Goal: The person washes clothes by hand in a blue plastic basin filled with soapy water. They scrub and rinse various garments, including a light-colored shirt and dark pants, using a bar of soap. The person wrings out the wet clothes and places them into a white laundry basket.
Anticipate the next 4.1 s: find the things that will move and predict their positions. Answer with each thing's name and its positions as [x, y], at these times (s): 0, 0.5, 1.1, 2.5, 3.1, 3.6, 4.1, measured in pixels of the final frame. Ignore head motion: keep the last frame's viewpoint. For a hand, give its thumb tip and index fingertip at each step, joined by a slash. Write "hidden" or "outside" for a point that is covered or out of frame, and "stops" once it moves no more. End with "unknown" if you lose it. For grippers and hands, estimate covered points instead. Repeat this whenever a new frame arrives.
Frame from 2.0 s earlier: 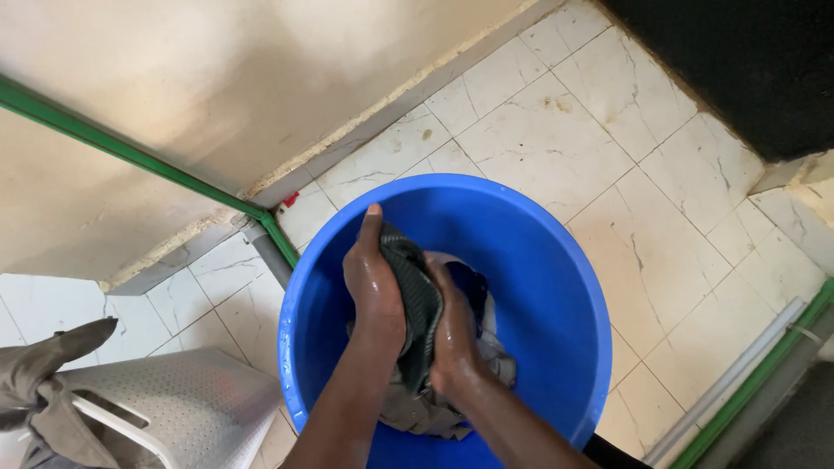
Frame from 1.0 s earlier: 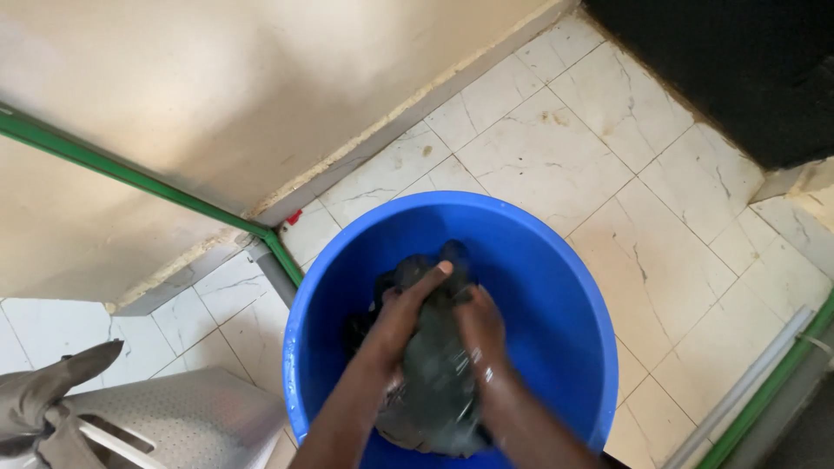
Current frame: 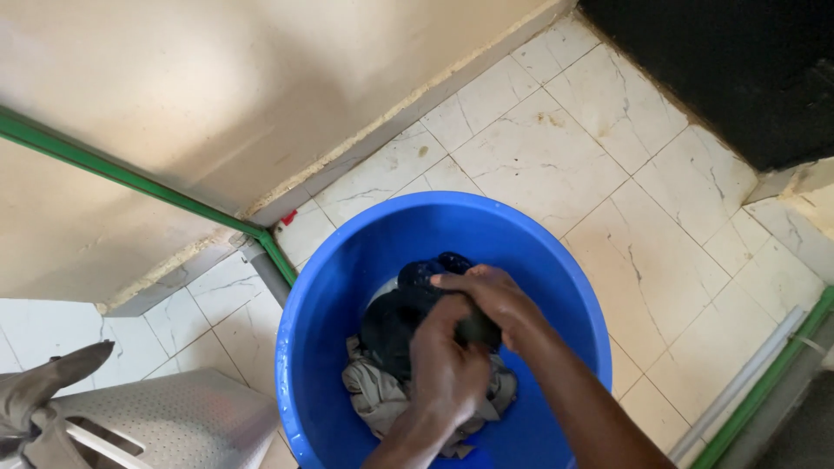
dark green garment: [420, 326] [426, 305] [448, 316] [414, 320] [429, 332] [424, 377] [393, 311]
cream bar of soap: hidden [431, 348] hidden hidden [477, 273] [446, 291] hidden
left hand: [476, 338]/[485, 325] [434, 310]/[434, 321] [434, 298]/[428, 296] [485, 273]/[484, 337] [426, 258]/[422, 271] [410, 250]/[428, 267] [355, 229]/[363, 218]
right hand: [439, 285]/[476, 287] [401, 329]/[428, 360] [464, 253]/[462, 245] [468, 243]/[454, 266] [424, 263]/[438, 287] [468, 243]/[475, 273] [436, 335]/[416, 308]

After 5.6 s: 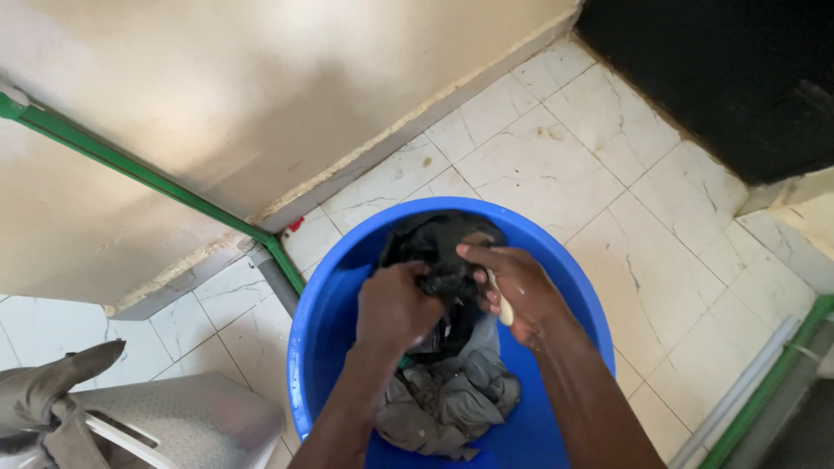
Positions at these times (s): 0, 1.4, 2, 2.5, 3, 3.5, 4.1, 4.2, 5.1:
dark green garment: [443, 274] [445, 290] [445, 270] [443, 282] [455, 297] [456, 288] [429, 301] [408, 293] [427, 295]
cream bar of soap: [503, 306] hidden hidden [543, 308] [521, 271] [502, 297] [443, 280] [446, 279] [467, 267]
left hand: [438, 294]/[441, 283] [450, 246]/[437, 263] [480, 297]/[456, 282] [484, 304]/[470, 323] [456, 276]/[445, 292] [447, 262]/[446, 272] [420, 248]/[446, 255] [454, 255]/[472, 268] [430, 290]/[449, 275]
right hand: [461, 252]/[469, 257] [501, 332]/[499, 298] [496, 281]/[503, 277] [494, 262]/[490, 266] [478, 286]/[478, 268] [479, 273]/[477, 252] [427, 305]/[423, 291] [440, 288]/[435, 276] [419, 298]/[432, 302]

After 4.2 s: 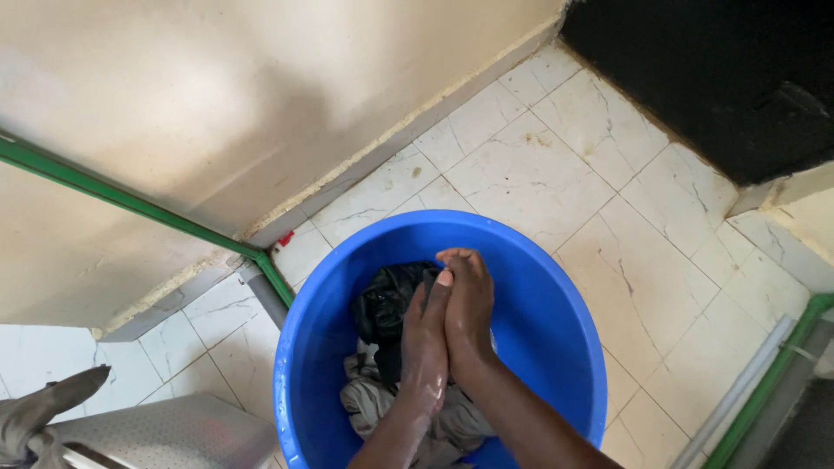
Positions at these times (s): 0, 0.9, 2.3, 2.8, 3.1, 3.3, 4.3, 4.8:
dark green garment: [394, 313] [414, 314] [418, 317] [421, 302] [420, 333] [428, 328] [421, 329] [429, 318]
cream bar of soap: [433, 296] [455, 284] hidden [495, 317] [461, 324] [424, 362] [447, 406] [447, 406]
left hand: [439, 273]/[459, 286] [417, 309]/[437, 292] [422, 327]/[445, 313] [400, 312]/[382, 306] [435, 270]/[443, 279] [436, 290]/[401, 327] [454, 325]/[441, 328] [408, 272]/[413, 278]
right hand: [426, 307]/[421, 295] [405, 318]/[417, 322] [465, 273]/[449, 284] [482, 284]/[489, 270] [431, 334]/[454, 320] [391, 355]/[414, 367] [455, 336]/[451, 310] [471, 293]/[461, 267]

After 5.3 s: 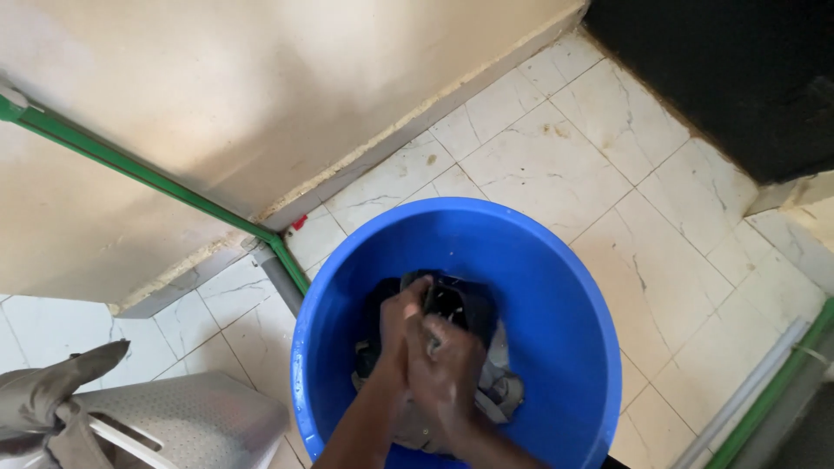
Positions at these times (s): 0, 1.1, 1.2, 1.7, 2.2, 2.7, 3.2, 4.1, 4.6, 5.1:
dark green garment: [446, 313] [463, 313] [460, 321] [405, 324] [408, 328] [476, 307] [436, 320] [486, 281] [408, 316] [415, 322]
left hand: [432, 286]/[443, 289] [467, 345]/[448, 269] [475, 344]/[456, 304] [445, 283]/[455, 306] [471, 300]/[465, 317] [492, 341]/[473, 302] [472, 333]/[497, 291] [450, 296]/[447, 301] [447, 350]/[450, 285] [504, 318]/[489, 357]
right hand: [422, 305]/[427, 350] [507, 297]/[489, 300] [524, 294]/[511, 301] [471, 278]/[478, 310] [489, 243]/[508, 293] [501, 227]/[518, 255] [461, 307]/[494, 319] [570, 239]/[563, 237] [449, 283]/[456, 322] [477, 261]/[462, 279]

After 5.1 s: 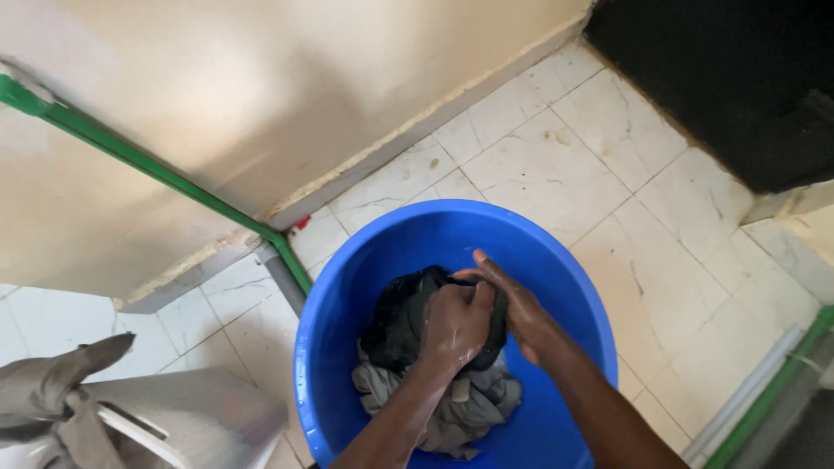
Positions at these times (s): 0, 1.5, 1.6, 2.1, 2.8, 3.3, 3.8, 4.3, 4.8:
dark green garment: [417, 319] [432, 324] [447, 325] [454, 347] [447, 290] [448, 308] [456, 314] [454, 303] [440, 305]
left hand: [504, 317]/[489, 354] [459, 316]/[466, 324] [473, 314]/[480, 322] [457, 287]/[459, 301] [473, 295]/[472, 276] [410, 254]/[466, 264] [427, 291]/[438, 291] [434, 246]/[454, 268] [427, 263]/[445, 270]
right hand: [479, 261]/[463, 279] [430, 326]/[461, 352] [462, 303]/[477, 329] [447, 305]/[440, 289] [450, 252]/[462, 262] [452, 288]/[480, 296] [451, 259]/[489, 293] [463, 284]/[462, 279] [429, 267]/[459, 305]

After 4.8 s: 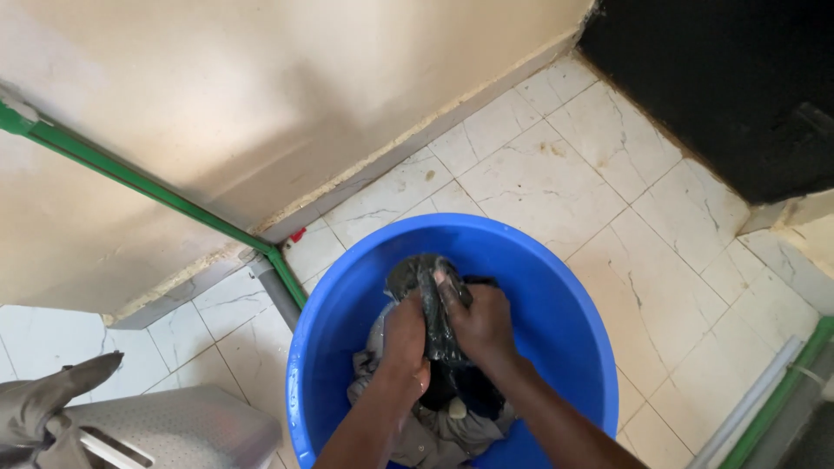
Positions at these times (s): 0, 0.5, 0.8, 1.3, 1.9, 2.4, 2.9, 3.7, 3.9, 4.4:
dark green garment: [440, 326] [460, 317] [463, 304] [489, 318] [477, 315] [441, 330] [450, 337] [448, 344] [452, 341] [469, 342]
left hand: [427, 283]/[446, 289] [416, 261]/[424, 267] [444, 280]/[414, 239] [482, 299]/[453, 299] [471, 253]/[474, 251] [443, 301]/[437, 297] [460, 373]/[450, 348] [451, 281]/[443, 309] [451, 309]/[461, 317] [470, 298]/[487, 314]
right hand: [430, 286]/[460, 325] [480, 307]/[481, 301] [535, 256]/[526, 257] [489, 245]/[472, 249] [487, 253]/[486, 241] [417, 302]/[432, 339] [458, 292]/[474, 333] [438, 303]/[463, 330] [456, 288]/[474, 334] [479, 288]/[471, 313]

